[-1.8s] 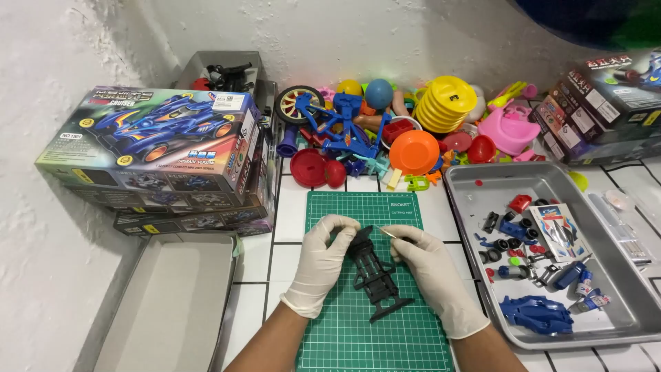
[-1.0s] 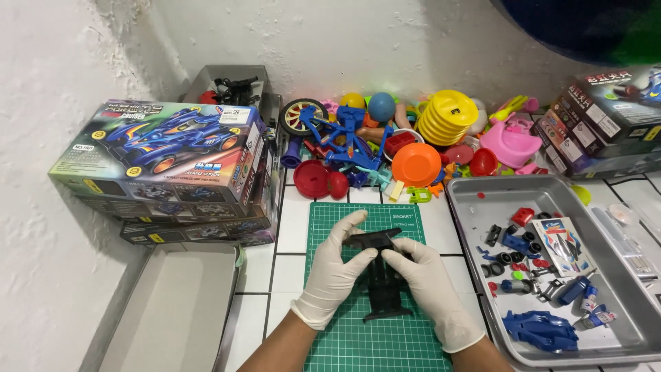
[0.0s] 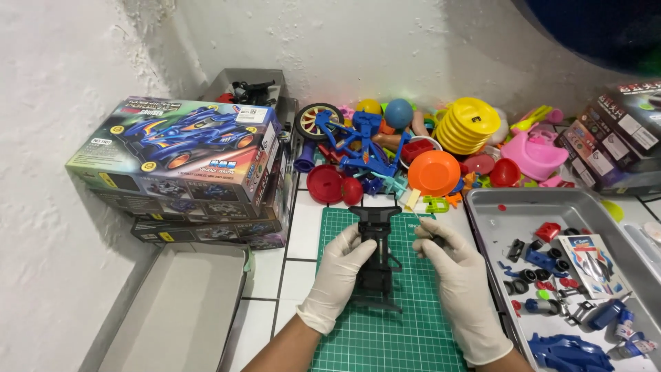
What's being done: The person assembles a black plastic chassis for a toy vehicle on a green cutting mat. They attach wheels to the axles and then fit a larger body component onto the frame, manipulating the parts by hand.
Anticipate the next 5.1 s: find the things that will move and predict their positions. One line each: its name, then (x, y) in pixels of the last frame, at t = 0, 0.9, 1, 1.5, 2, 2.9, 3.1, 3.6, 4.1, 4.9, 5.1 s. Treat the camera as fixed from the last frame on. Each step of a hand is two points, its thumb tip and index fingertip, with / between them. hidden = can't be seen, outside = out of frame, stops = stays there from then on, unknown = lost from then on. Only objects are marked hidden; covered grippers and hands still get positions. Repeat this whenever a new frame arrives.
black plastic toy car chassis: (375, 258) (374, 267) (374, 267) (377, 268) (380, 267) stops
black wheel with metal axle: (436, 240) (441, 240) (442, 239) (435, 238) (431, 237) (423, 242) (419, 243) (416, 244) (415, 244) (413, 245) (410, 242)
left hand: (376, 242)/(379, 223) (376, 245)/(385, 236) (377, 246)/(386, 234) (379, 247)/(387, 232) (377, 245)/(384, 223) (377, 246)/(385, 225) (375, 246)/(385, 226) (379, 247)/(393, 232) stops
right hand: (424, 242)/(422, 221) (445, 242)/(441, 226) (445, 241)/(441, 226) (438, 241)/(434, 224) (431, 242)/(430, 225) (426, 244)/(421, 230) (423, 244)/(418, 232) (419, 249)/(416, 235) stops

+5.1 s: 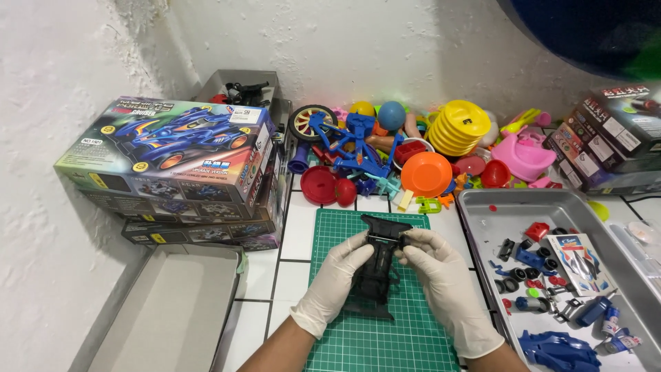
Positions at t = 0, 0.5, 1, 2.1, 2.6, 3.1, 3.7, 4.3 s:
black plastic toy car chassis: (377, 267) (376, 264) (376, 245) (380, 223) (391, 243) (388, 249) (367, 242) (372, 246)
black wheel with metal axle: (403, 242) (399, 235) (384, 209) (337, 225) (365, 260) (359, 258) (351, 257) hidden
left hand: (374, 246)/(388, 229) (370, 243)/(381, 226) (360, 235)/(372, 221) (344, 231)/(347, 203) (354, 241)/(372, 224) (382, 257)/(384, 253) (369, 250)/(372, 241) (372, 252)/(375, 240)
right hand: (407, 251)/(408, 235) (404, 248)/(398, 225) (390, 263)/(390, 233) (446, 223)/(428, 211) (401, 238)/(397, 243) (399, 244)/(399, 256) (387, 263)/(387, 267) (386, 269)/(385, 276)

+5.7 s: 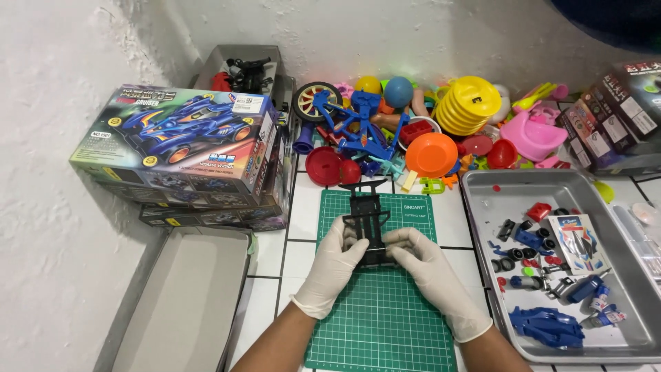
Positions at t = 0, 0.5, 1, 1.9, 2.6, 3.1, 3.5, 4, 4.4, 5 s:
left hand: (367, 240)/(365, 220) (359, 230)/(361, 214) (367, 225)/(374, 210) (371, 228)/(373, 209) (366, 228)/(376, 216) (362, 224)/(381, 217) (367, 228)/(379, 230) (366, 233)/(353, 231) (397, 238)/(395, 242) (403, 245)/(404, 251)
right hand: (392, 248)/(383, 242) outside/(378, 287) (384, 337)/(385, 291) (402, 236)/(393, 242) (395, 245)/(392, 249) (421, 232)/(394, 232) (438, 223)/(413, 203) (466, 217)/(420, 197) (415, 245)/(391, 211) (419, 247)/(383, 219)

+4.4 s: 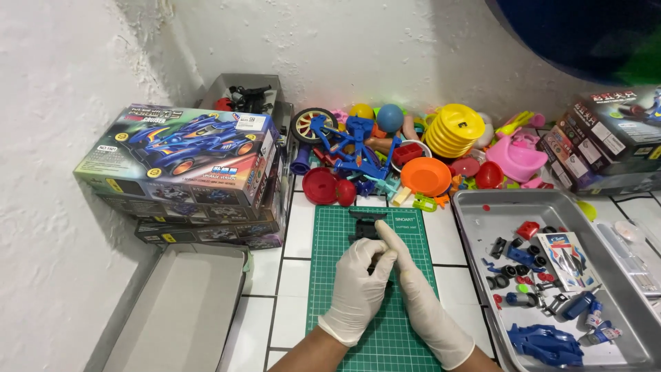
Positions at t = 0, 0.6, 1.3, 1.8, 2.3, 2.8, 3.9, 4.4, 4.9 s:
left hand: (393, 250)/(391, 254) (398, 257)/(400, 263) (445, 325)/(424, 303) (461, 345)/(447, 350) outside (423, 352)/(442, 349) (444, 355)/(439, 358) (436, 343)/(440, 341) (293, 324)/(364, 238)
right hand: (410, 258)/(386, 225) (414, 256)/(378, 232) (477, 237)/(423, 207) (460, 231)/(449, 203) (514, 250)/(437, 212) (533, 342)/(417, 276) (520, 331)/(454, 247) (512, 305)/(449, 243) outside/(371, 364)

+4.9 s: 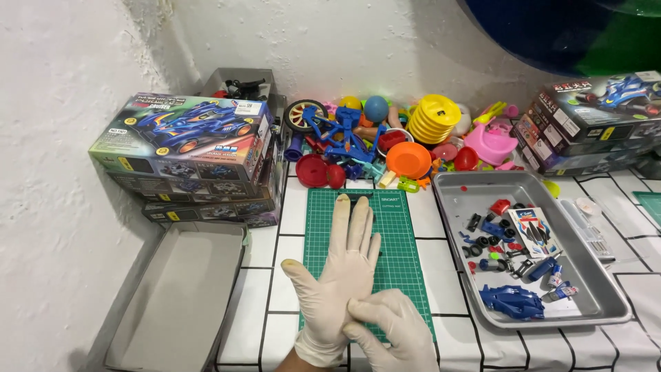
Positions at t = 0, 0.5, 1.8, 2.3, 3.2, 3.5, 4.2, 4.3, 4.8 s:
left hand: (286, 261)/(346, 198) (277, 267)/(326, 191) (309, 218)/(392, 177) (444, 303)/(483, 268) (290, 196)/(323, 170) (300, 192)/(331, 170) (306, 196)/(335, 178) (308, 197)/(337, 180) (336, 211)/(333, 216)
right hand: (348, 328)/(354, 304) (336, 362)/(351, 364) unknown

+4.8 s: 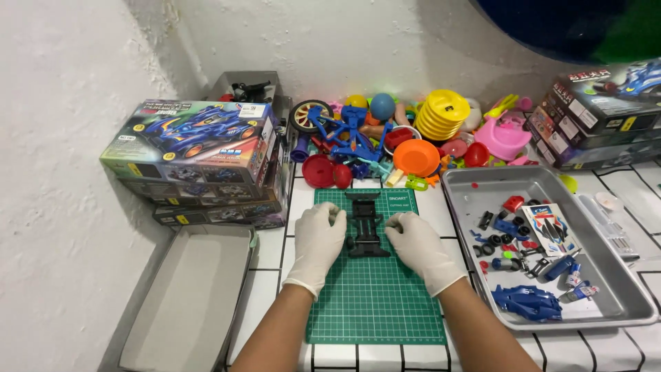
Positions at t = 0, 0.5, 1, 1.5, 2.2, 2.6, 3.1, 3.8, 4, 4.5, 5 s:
black plastic toy car chassis: (365, 224) (368, 212) (375, 201) (362, 202) (355, 205) (349, 203) (355, 195) stops
black wheel with metal axle: (349, 243) (347, 236) (353, 227) (346, 223) stops
small black toy wheel: (494, 241) (494, 241) (494, 241) (495, 239) (497, 236) (441, 205) (388, 216) (381, 223) stops
left hand: (345, 213)/(342, 218) (358, 233)/(355, 237) (362, 227)/(357, 226) (354, 222)/(355, 220) (355, 218)/(357, 225) (353, 218)/(355, 221) (353, 218)/(354, 218) (357, 217)/(358, 215) stops
right hand: (387, 232)/(387, 225) (387, 245)/(384, 241) (383, 233)/(380, 230) (476, 231)/(463, 217) (500, 243)/(493, 234) (430, 214)/(437, 198) (391, 218)/(381, 203) (385, 221)/(374, 215) (386, 220)/(375, 215) stops

